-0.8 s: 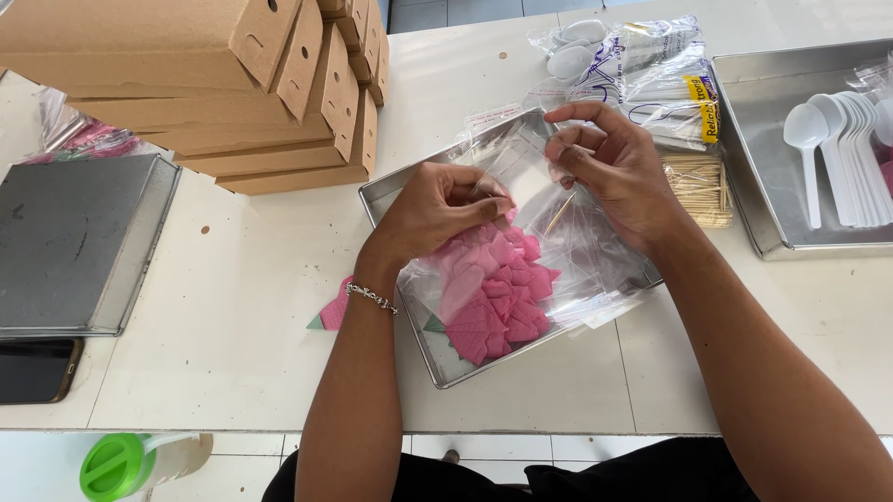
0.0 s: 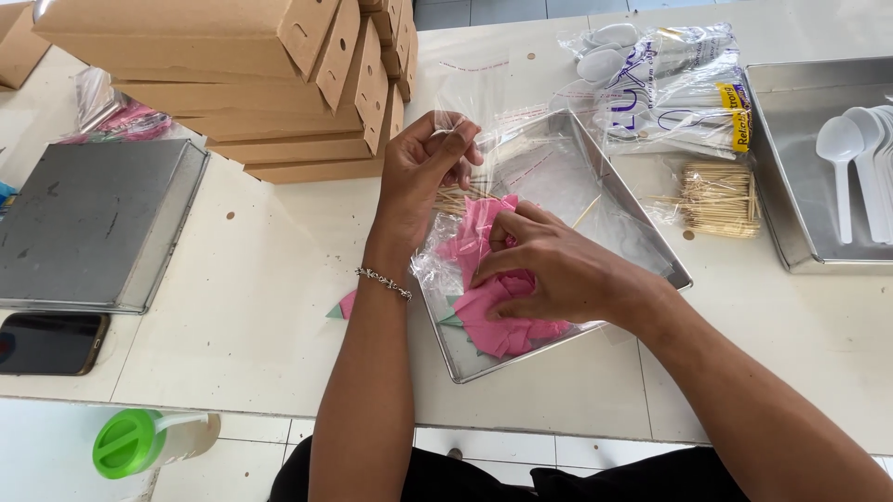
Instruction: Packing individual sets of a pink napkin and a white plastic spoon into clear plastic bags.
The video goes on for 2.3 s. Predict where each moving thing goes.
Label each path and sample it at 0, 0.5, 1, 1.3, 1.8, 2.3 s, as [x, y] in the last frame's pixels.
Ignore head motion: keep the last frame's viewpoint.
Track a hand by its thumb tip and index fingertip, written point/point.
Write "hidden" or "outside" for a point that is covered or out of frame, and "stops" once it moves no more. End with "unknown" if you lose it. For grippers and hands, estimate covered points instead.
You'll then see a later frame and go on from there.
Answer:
clear plastic bag: [467, 105] [469, 97] [508, 172] [518, 200] [513, 208] [513, 208]
folded pink napkin with green tip: [488, 298] [519, 254] [613, 139] [615, 143] [603, 171] [591, 175]
left hand: [471, 128]/[473, 127] [466, 126]/[473, 123] [509, 174]/[505, 180] [521, 206]/[521, 209] [521, 215]/[526, 211] [525, 214]/[524, 218]
right hand: [492, 318]/[475, 285] [535, 242]/[512, 226] [633, 121]/[626, 119] [632, 127]/[623, 119] [624, 161]/[607, 149] [615, 167]/[594, 157]

